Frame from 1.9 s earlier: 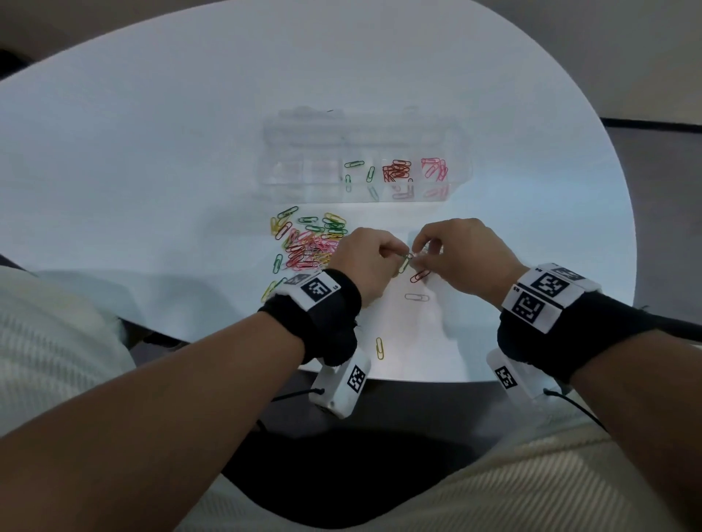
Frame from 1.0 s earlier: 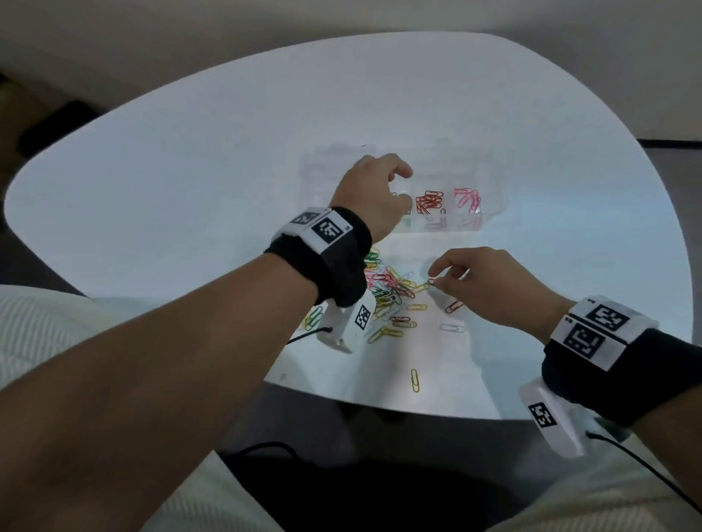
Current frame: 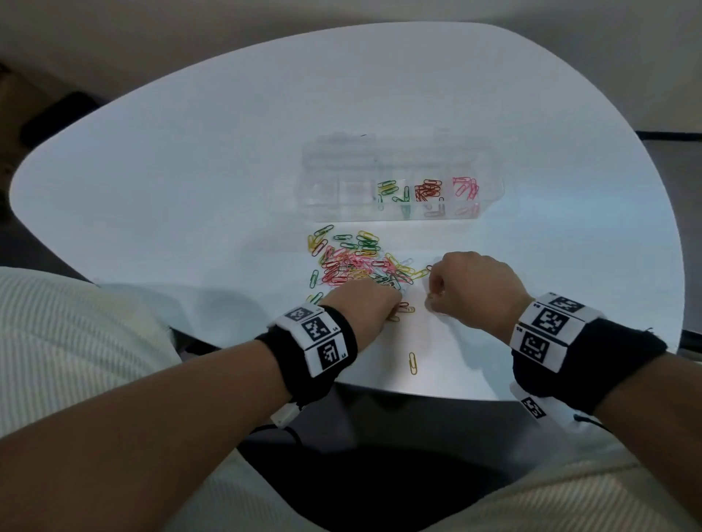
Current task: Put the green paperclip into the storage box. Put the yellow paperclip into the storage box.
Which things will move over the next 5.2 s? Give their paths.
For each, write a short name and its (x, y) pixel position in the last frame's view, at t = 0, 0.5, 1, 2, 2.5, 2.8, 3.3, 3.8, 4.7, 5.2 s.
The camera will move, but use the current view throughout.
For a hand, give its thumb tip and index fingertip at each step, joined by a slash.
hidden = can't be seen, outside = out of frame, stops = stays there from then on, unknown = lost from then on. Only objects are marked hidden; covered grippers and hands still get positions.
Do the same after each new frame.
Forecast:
yellow paperclip: (412, 363) (412, 363) (412, 363) (416, 347) hidden hidden hidden (391, 195) (368, 199) (368, 199)
left hand: (380, 313)/(389, 309) (370, 310)/(362, 305) (378, 315)/(381, 318) (387, 316)/(385, 307) (393, 318)/(379, 314) (389, 270)/(371, 293) (379, 246)/(393, 262) (341, 149)/(352, 156) (334, 134)/(346, 142) (291, 175)/(300, 159)
right hand: (433, 298)/(438, 296) (435, 301)/(444, 295) (438, 316)/(443, 319) (431, 339)/(421, 340) (424, 349)/(415, 351) (415, 337)/(409, 336) (415, 309)/(429, 317) (371, 171)/(370, 170) (391, 162)/(383, 173) (388, 186)/(392, 179)

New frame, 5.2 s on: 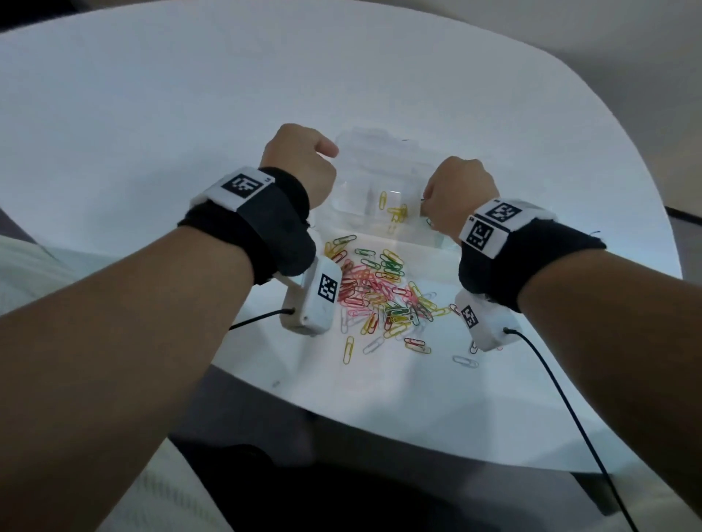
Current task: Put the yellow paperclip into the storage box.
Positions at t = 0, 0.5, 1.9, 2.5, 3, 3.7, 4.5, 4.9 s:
left hand: (325, 169)/(338, 152) (325, 166)/(335, 149) (328, 166)/(340, 147) (431, 198)/(435, 169) (363, 348)/(354, 335) (367, 350)/(365, 339) (368, 308)/(363, 320) (364, 325)/(362, 323)
right hand: (425, 206)/(430, 198) (437, 210)/(422, 212) (436, 187)/(426, 193) (475, 302)/(475, 296) (427, 354)/(425, 340) (420, 351)/(422, 349) (442, 315)/(440, 320) (430, 326)/(453, 338)

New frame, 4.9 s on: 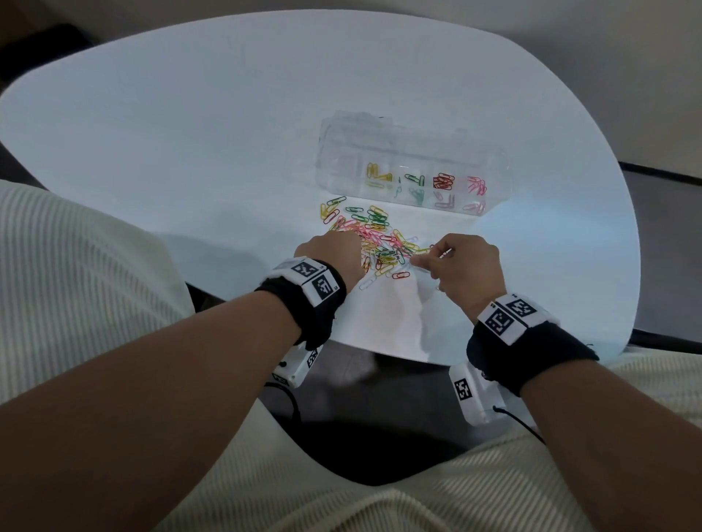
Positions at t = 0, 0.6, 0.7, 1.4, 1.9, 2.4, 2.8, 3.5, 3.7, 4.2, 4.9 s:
left hand: (357, 262)/(355, 263) (359, 227)/(357, 246) (374, 230)/(365, 243) (361, 227)/(382, 234) (343, 106)/(353, 108) (372, 134)/(376, 138) (382, 135)/(385, 138) (352, 257)/(369, 257) (359, 258)/(375, 262) (396, 260)/(398, 252) (370, 250)/(383, 242)
right hand: (410, 257)/(430, 265) (449, 221)/(438, 236) (446, 224)/(441, 244) (442, 230)/(445, 253) (407, 122)/(398, 135) (435, 115)/(432, 140) (490, 150)/(477, 163) (419, 263)/(415, 254) (411, 251)/(407, 240) (412, 254)/(409, 247) (412, 257)/(404, 258)

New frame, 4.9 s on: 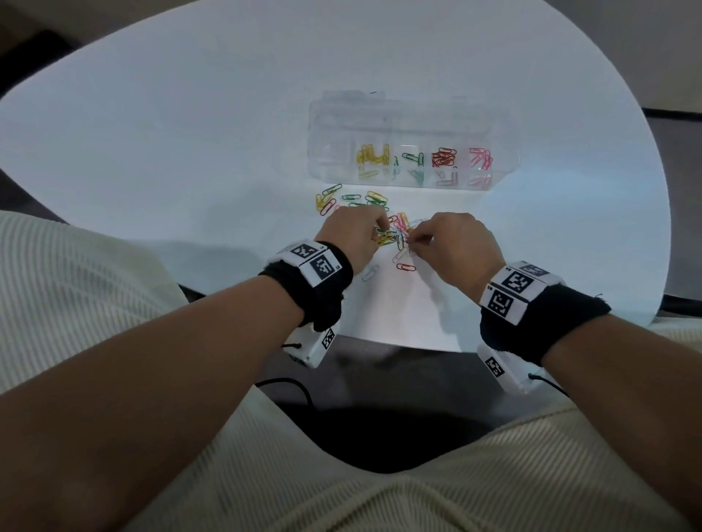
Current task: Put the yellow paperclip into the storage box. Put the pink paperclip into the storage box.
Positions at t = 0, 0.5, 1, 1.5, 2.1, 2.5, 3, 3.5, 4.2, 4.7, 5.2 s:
yellow paperclip: hidden hidden hidden hidden (411, 227) (415, 228) (452, 205) (453, 188) hidden hidden hidden
left hand: (371, 239)/(385, 229) (370, 232)/(381, 217) (379, 231)/(369, 244) (381, 273)/(372, 265) (390, 241)/(375, 243) (370, 238)/(369, 244) (386, 232)/(375, 234) (391, 211)/(383, 219) (354, 101)/(358, 122) (377, 134)/(385, 141) (318, 237)/(322, 234)
right hand: (416, 242)/(408, 244) (404, 245)/(396, 236) (408, 247)/(405, 244) (425, 236)/(412, 237) (415, 230)/(417, 229) (425, 237)/(426, 242) (466, 207)/(461, 208) (463, 193)/(455, 185) (396, 119)/(390, 131) (460, 162)/(443, 168) (422, 245)/(414, 244)

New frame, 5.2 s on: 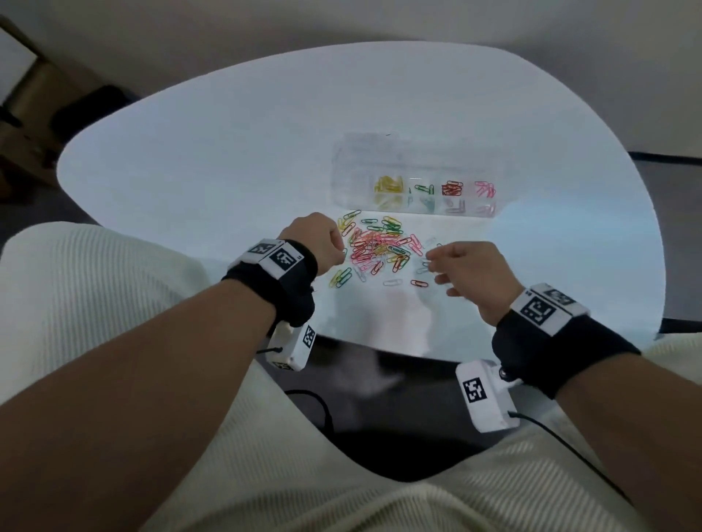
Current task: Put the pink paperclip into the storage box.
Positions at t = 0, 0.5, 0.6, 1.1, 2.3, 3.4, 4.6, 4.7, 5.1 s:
pink paperclip: hidden hidden hidden hidden (404, 243) (494, 183) (486, 187) stops
left hand: (341, 253)/(344, 250) (364, 272)/(358, 265) (367, 268)/(361, 260) (363, 261)/(359, 263) (367, 242)/(373, 257) (459, 182)/(461, 189) (461, 278)/(463, 272) (469, 286)/(470, 278) (459, 297)/(467, 292)
right hand: (434, 261)/(426, 260) (380, 281)/(369, 267) (380, 284)/(369, 273) (379, 278)/(360, 264) (408, 249)/(401, 250) (505, 168)/(506, 188) (495, 266)/(498, 264) (496, 272)/(502, 268) (487, 274)/(496, 271)

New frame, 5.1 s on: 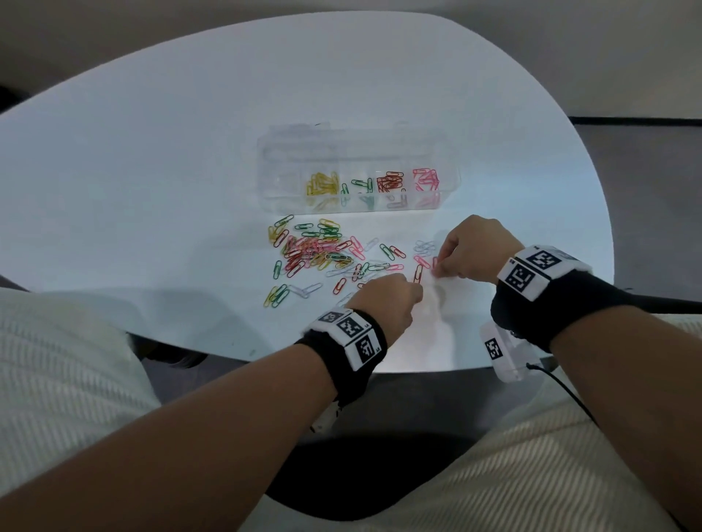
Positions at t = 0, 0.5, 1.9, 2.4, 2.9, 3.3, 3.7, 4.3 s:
left hand: (406, 302)/(416, 294) (376, 276)/(377, 271) (359, 257)/(363, 259) (372, 256)/(371, 258) (269, 170)/(280, 185) (255, 143)/(267, 153) (280, 144)/(292, 153) (325, 243)/(338, 244)
right hand: (434, 273)/(442, 269) (439, 269)/(439, 274) (379, 274)/(396, 279) (380, 280)/(394, 275) (310, 183)/(321, 195) (313, 136)/(315, 172) (441, 134)/(416, 152) (427, 149)/(429, 152)

